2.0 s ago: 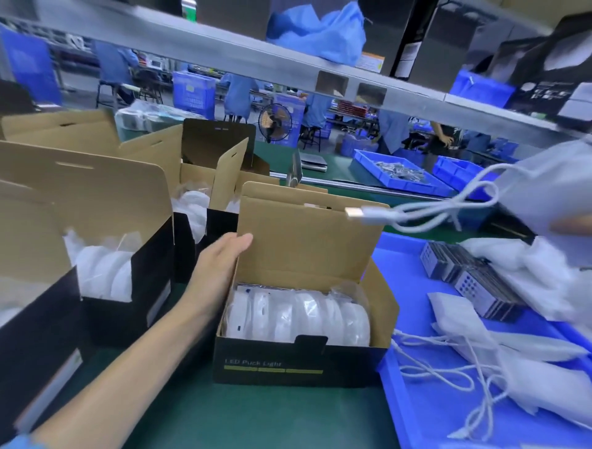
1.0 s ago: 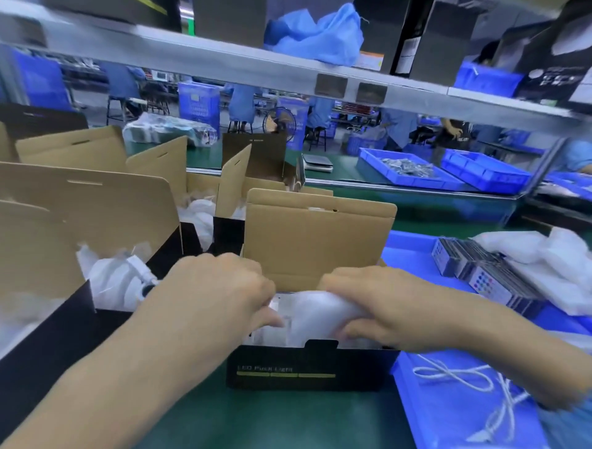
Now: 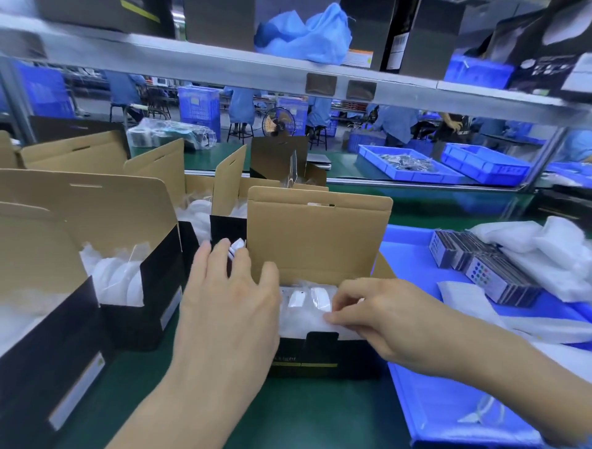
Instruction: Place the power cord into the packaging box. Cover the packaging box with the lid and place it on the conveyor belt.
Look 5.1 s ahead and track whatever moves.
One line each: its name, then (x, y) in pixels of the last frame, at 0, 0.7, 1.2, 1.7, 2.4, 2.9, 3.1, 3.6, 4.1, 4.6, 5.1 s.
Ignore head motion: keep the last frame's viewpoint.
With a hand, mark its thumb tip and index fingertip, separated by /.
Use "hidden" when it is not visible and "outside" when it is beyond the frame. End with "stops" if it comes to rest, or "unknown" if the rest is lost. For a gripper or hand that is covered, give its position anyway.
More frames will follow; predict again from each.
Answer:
black LED puck light box: (314, 319) (314, 319) (314, 319) (314, 319) (314, 319) (313, 316) (312, 316) (310, 329) (307, 324) (303, 321) (300, 320)
white USB power cord in foam sleeve: (310, 324) (325, 320) (328, 327) (315, 330) (323, 329) (323, 329) (323, 329) (323, 329) (323, 329) hidden hidden
left hand: (249, 318)/(245, 298) (263, 309)/(295, 301) (296, 347)/(298, 310) (309, 368)/(289, 327) (278, 323)/(272, 274) (275, 299)/(251, 205) (309, 275)/(224, 191) (258, 265)/(262, 273) (255, 304)/(261, 278) (256, 322)/(255, 309) (271, 326)/(265, 318)
right hand: (346, 321)/(323, 322) (319, 291)/(307, 284) (343, 313)/(313, 309) (360, 344)/(317, 315) (373, 325)/(409, 258) (364, 299)/(390, 227) (353, 266)/(414, 201) (390, 269)/(360, 279) (375, 309)/(362, 281) (361, 325)/(352, 298) (346, 333)/(345, 303)

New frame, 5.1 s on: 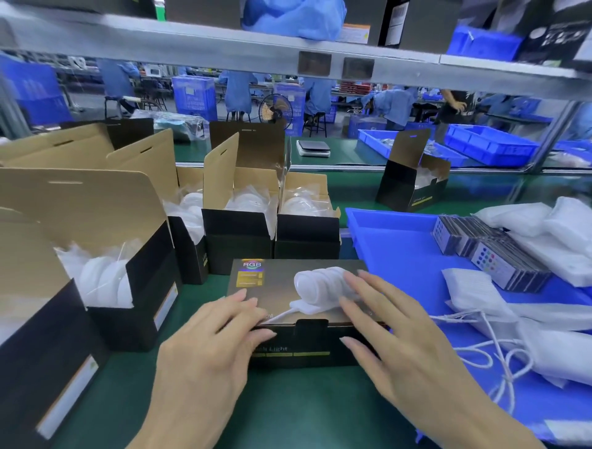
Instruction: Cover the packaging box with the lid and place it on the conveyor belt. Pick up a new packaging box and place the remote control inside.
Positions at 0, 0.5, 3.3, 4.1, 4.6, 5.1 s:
black LED puck light box: (301, 313) (306, 310) (459, 177) stops
black LED puck light box: (253, 151) (253, 151) hidden (423, 288) (370, 293) (311, 299)
left hand: (266, 323)/(261, 315) (263, 337)/(272, 322) unknown
right hand: (347, 328)/(345, 296) (321, 328)/(321, 329) unknown

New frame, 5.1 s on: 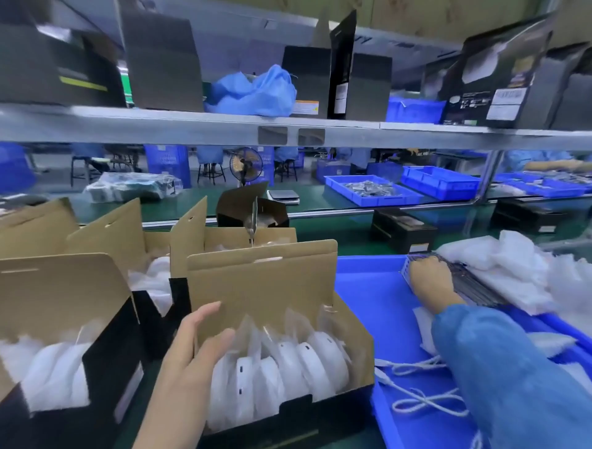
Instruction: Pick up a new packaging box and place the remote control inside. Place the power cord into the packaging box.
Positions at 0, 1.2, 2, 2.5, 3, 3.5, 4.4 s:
black LED puck light box: (282, 370) (269, 376) (266, 368) (273, 369) (275, 369) (280, 369) (280, 369)
remote control with colored buttons: (413, 271) (276, 287) (286, 302) hidden hidden hidden hidden
white USB power cord in foam sleeve: (426, 326) (426, 326) (426, 326) (426, 326) (426, 326) (430, 300) (292, 259)
left hand: (232, 318)/(220, 292) (221, 348)/(219, 299) (219, 351)/(212, 301) (209, 360)/(209, 300) (209, 356)/(209, 298) (283, 389)/(298, 347) (291, 331)/(288, 319)
right hand: (423, 286)/(419, 280) (294, 295)/(288, 280) (318, 283)/(295, 285) (318, 313)/(306, 320) (399, 283)/(398, 275) (427, 312)/(444, 309) (321, 246)/(315, 224)

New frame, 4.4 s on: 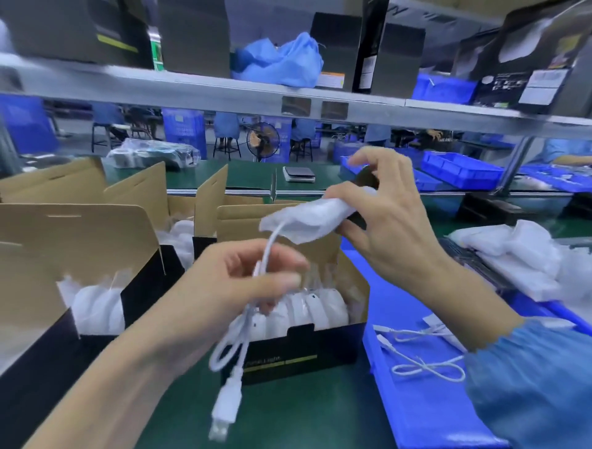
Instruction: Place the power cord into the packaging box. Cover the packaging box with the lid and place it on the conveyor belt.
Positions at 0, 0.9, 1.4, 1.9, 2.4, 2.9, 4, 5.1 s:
black LED puck light box: (291, 315) (291, 315) (291, 315) (291, 315) (291, 315) (289, 316) (290, 329) (288, 332)
white USB power cord in foam sleeve: (313, 218) (307, 299) (295, 309) (301, 332) (288, 334) (289, 331) (289, 331) hidden
left hand: (308, 281)/(305, 272) (229, 282)/(234, 253) (258, 255)/(264, 259) (235, 347)/(259, 355) (257, 357)/(266, 363) (252, 302)/(218, 265) (244, 321)/(249, 308) (257, 362)/(250, 332)
right hand: (338, 214)/(334, 193) (319, 312)/(340, 298) (310, 317)/(300, 293) (342, 323)/(303, 325) (303, 332)/(308, 334) (332, 301)/(327, 270) (340, 290)/(333, 285) (348, 334)/(335, 309)

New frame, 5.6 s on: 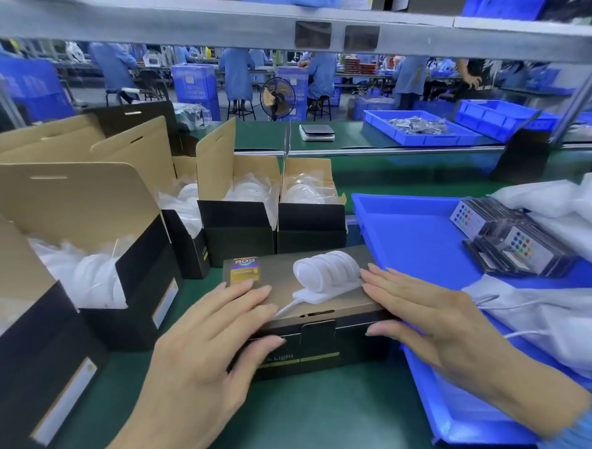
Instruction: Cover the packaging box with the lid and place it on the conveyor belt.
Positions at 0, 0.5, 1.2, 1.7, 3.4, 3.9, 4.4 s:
black LED puck light box: (305, 313) (310, 309) (310, 308) (304, 309) (306, 311) (307, 310) (292, 311)
left hand: (278, 330)/(272, 305) (303, 326)/(288, 301) (303, 320)/(288, 302) (299, 313)/(288, 309) unknown
right hand: (372, 321)/(363, 282) (390, 317)/(374, 282) (387, 307)/(377, 293) (365, 319)/(354, 284) (390, 323)/(376, 306) (386, 331)/(375, 313) (362, 318)/(353, 293)

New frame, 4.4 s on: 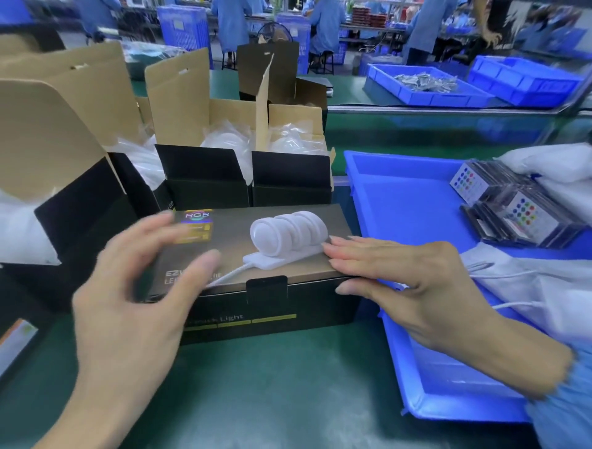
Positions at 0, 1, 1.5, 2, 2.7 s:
black LED puck light box: (259, 275) (264, 270) (270, 273) (293, 269) (298, 264)
left hand: (208, 254)/(187, 214) (193, 260)/(184, 234) (240, 299)/(232, 255) (231, 301)/(239, 264) (233, 300)/(241, 269)
right hand: (339, 285)/(331, 257) (337, 286)/(339, 264) (323, 283)/(314, 263) (267, 285)/(274, 290) (246, 297)/(278, 281)

